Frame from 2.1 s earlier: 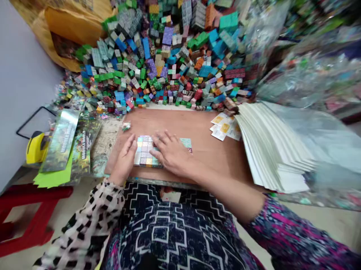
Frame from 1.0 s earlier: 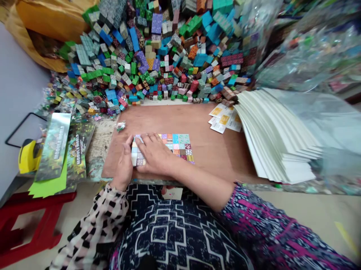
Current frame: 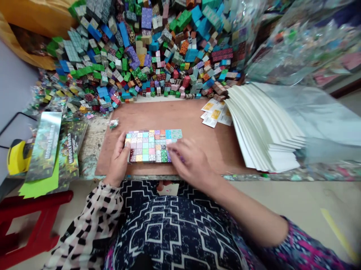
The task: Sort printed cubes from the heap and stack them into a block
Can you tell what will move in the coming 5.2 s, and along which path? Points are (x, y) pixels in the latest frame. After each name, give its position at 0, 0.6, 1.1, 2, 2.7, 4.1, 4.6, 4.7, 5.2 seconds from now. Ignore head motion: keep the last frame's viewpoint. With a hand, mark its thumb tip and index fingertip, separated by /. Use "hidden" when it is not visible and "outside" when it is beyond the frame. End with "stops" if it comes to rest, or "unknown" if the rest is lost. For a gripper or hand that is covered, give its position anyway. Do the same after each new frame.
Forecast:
left hand: (129, 141)/(126, 131) (120, 140)/(123, 132) (117, 140)/(123, 132) stops
right hand: (172, 150)/(166, 149) (177, 183)/(170, 179) (183, 175)/(177, 172) (187, 171)/(184, 171) (186, 157)/(184, 152) (179, 134)/(181, 132) (184, 160)/(180, 157) (182, 173)/(179, 173) (188, 173)/(184, 166)

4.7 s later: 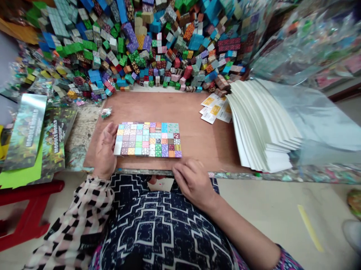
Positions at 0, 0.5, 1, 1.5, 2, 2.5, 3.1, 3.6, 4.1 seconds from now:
right hand: (175, 169)/(172, 168) (181, 169)/(177, 161) (177, 166)/(173, 157) (166, 164)/(165, 157) (157, 165)/(158, 157) (153, 164)/(153, 156) (141, 164)/(140, 154) (132, 163)/(132, 154) (124, 164)/(125, 154)

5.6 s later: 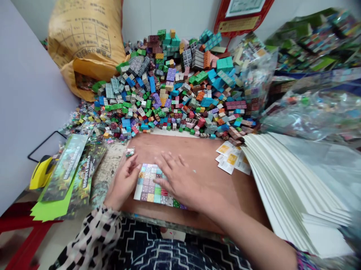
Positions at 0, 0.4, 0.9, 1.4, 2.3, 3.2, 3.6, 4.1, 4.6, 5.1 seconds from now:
small slab of multicoloured printed cubes: hidden hidden hidden hidden (148, 141) (155, 142) (159, 142) (159, 144) stops
left hand: (139, 165)/(137, 155) (126, 153)/(127, 151) (128, 137)/(123, 130) (130, 134)/(128, 130) (142, 146)/(144, 140) (153, 147)/(156, 139) (156, 146)/(157, 140) (154, 149)/(160, 141) (157, 150)/(160, 143) (151, 145)/(151, 138)
right hand: (154, 181)/(153, 160) (145, 144)/(144, 139) (134, 136)/(135, 129) (134, 135)/(135, 129) (164, 143)/(156, 141) (163, 143)/(166, 143) (163, 145)/(163, 143) (164, 149)/(158, 143) (168, 141)/(168, 140) (166, 152)/(166, 147)

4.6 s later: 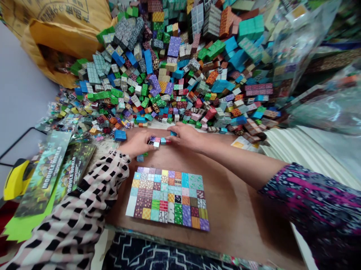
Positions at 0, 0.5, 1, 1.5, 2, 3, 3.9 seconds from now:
small slab of multicoloured printed cubes: (156, 141) (154, 143) (141, 152) (143, 145) (147, 143) (149, 144) (150, 144)
left hand: (155, 148)/(158, 139) (147, 143)/(147, 133) (139, 161)/(145, 146) (141, 149)/(141, 145) (145, 148)/(142, 146) (149, 151)/(148, 143) (146, 150)/(148, 138)
right hand: (168, 138)/(168, 135) (165, 151)/(165, 144) (145, 157)/(142, 147) (144, 156)/(147, 149) (168, 151)/(170, 152) (166, 147)/(164, 137) (158, 152)/(156, 138)

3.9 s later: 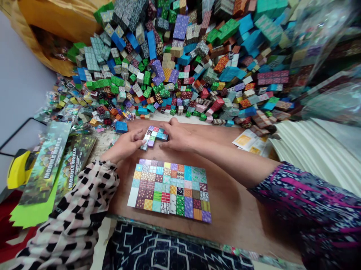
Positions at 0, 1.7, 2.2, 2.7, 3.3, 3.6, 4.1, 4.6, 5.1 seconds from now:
small slab of multicoloured printed cubes: (152, 136) (152, 137) (154, 138) (156, 135) (159, 134) (159, 133) (160, 142) stops
blue block of cubes: (121, 127) (162, 139) (161, 142) (163, 134) (166, 134) (163, 130) (167, 139) stops
right hand: (160, 144)/(159, 130) (162, 147)/(157, 140) (161, 150)/(158, 132) (163, 143)/(158, 130) (158, 148)/(163, 129) (161, 145)/(164, 129) (173, 128)/(170, 119) (189, 114)/(185, 114) (186, 129)/(183, 125)

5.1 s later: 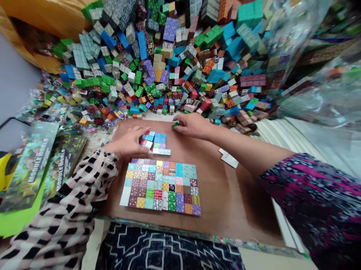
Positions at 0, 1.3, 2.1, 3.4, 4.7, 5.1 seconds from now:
small slab of multicoloured printed cubes: (154, 143) (156, 143) (158, 143) (158, 142) (155, 142) (169, 145)
blue block of cubes: (160, 138) (160, 138) (161, 138) (162, 138) (160, 137) (175, 139)
green printed cube: (175, 124) (169, 145) (171, 145) (170, 145) (167, 144) (184, 148)
left hand: (151, 152)/(151, 128) (152, 154)/(153, 131) (153, 154)/(153, 131) (152, 155)/(154, 131) (148, 143)/(152, 129) (154, 143)/(162, 129)
right hand: (177, 128)/(175, 124) (170, 144)/(169, 146) (170, 138)/(166, 137) (165, 155)/(161, 137) (161, 155)/(158, 138) (174, 161)/(169, 138)

